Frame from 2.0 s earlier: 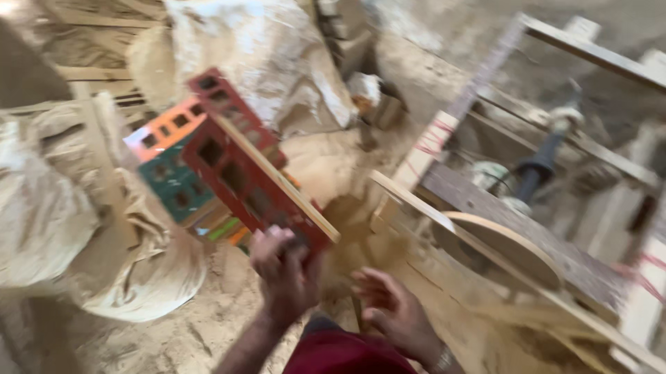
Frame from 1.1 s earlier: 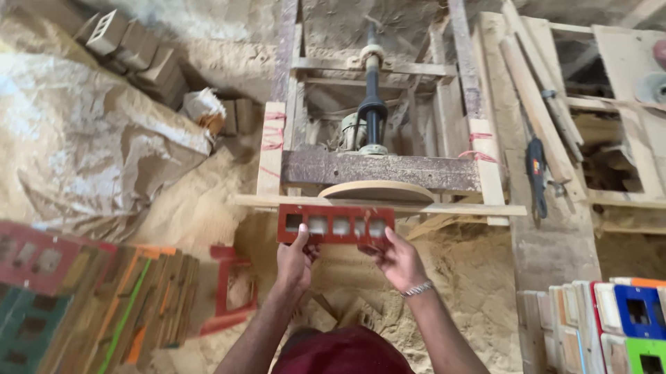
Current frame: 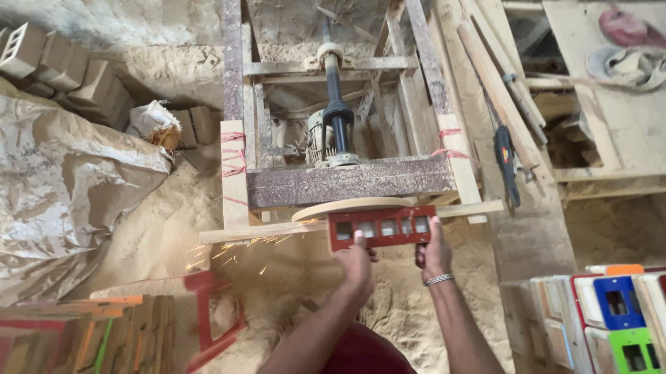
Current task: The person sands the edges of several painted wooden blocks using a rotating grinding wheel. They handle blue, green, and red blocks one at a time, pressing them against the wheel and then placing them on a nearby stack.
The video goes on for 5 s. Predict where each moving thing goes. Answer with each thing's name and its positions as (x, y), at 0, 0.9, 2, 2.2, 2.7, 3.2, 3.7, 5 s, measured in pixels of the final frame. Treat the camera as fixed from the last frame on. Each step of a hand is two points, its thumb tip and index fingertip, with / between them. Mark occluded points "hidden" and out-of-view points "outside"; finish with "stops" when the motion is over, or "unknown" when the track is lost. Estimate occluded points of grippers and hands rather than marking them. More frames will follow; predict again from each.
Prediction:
red wooden block with window cutouts: (381, 228) (335, 304) (389, 267) (403, 260) (323, 298) (285, 231) (335, 231) (332, 288)
left hand: (358, 236)/(353, 245) (323, 284)/(331, 282) (376, 241)/(375, 246) (393, 238)/(394, 244) (290, 293)/(291, 282) (256, 238)/(258, 232) (311, 241)/(306, 234) (315, 265)/(329, 271)
right hand: (434, 220)/(422, 237) (351, 272)/(343, 278) (397, 236)/(384, 248) (410, 233)/(395, 243) (368, 285)/(376, 264) (338, 225)/(328, 245) (390, 218)/(377, 237) (343, 257)/(328, 267)

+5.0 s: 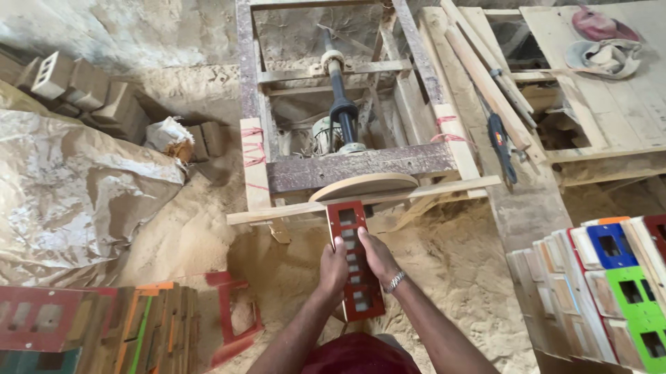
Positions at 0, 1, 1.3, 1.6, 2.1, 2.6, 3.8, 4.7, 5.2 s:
red wooden block with window cutouts: (355, 260) (413, 237) (435, 264) (396, 266) (390, 217) (371, 241) (363, 269) (338, 252) (341, 276)
left hand: (338, 238)/(350, 244) (399, 215)/(400, 224) (410, 236)/(407, 228) (362, 256)/(359, 246) (357, 215)/(361, 211) (344, 215)/(352, 216) (349, 280)/(338, 271) (305, 277)/(322, 278) (305, 283)/(299, 266)
right hand: (363, 229)/(349, 243) (420, 207)/(407, 221) (427, 231)/(424, 235) (432, 245)/(434, 231) (430, 202)/(419, 214) (412, 247)/(392, 262) (393, 238)/(383, 231) (359, 207)/(351, 218) (389, 263)/(384, 259)

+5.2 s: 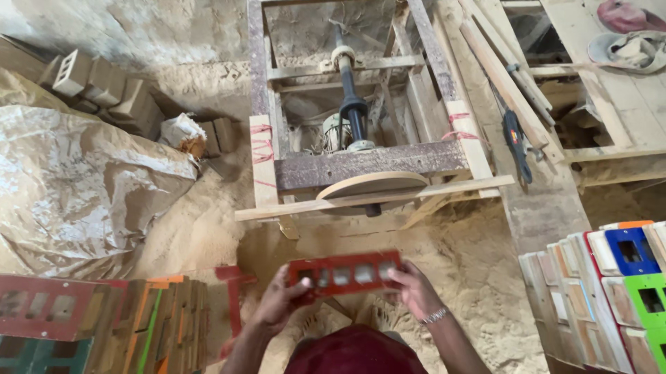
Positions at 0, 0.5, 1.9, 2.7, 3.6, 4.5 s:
red wooden block with window cutouts: (344, 275) (396, 222) (375, 278) (348, 254) (374, 283) (404, 216)
left hand: (309, 280)/(304, 263) (362, 215)/(372, 211) (351, 291)/(349, 277) (323, 275)/(340, 277) (377, 307)/(367, 270) (377, 217)/(375, 212)
right hand: (393, 265)/(390, 261) (434, 214)/(428, 223) (402, 252)/(394, 243) (369, 205)/(361, 221) (389, 296)/(398, 259) (452, 210)/(438, 220)

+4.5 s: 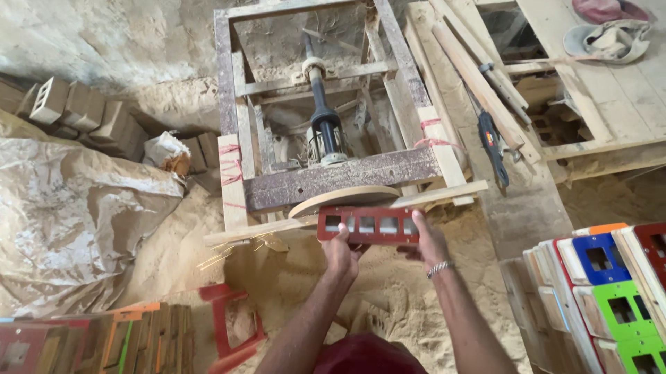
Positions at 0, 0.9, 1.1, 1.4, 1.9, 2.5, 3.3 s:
red wooden block with window cutouts: (370, 225) (434, 298) (522, 321) (606, 303) hidden hidden hidden
red wooden block with window cutouts: (18, 351) hidden hidden hidden hidden (12, 307) (263, 278)
left hand: (343, 229)/(342, 223) (399, 274)/(400, 254) (491, 284)/(487, 264) (508, 293)/(505, 283) (310, 284)/(311, 291) (107, 322)/(49, 321) (325, 324)/(307, 313)
right hand: (416, 216)/(406, 227) (463, 356)/(511, 355) (504, 353)/(536, 346) (579, 330)/(618, 323) (488, 285)/(519, 262) (328, 300)/(314, 268) (321, 307)/(308, 290)

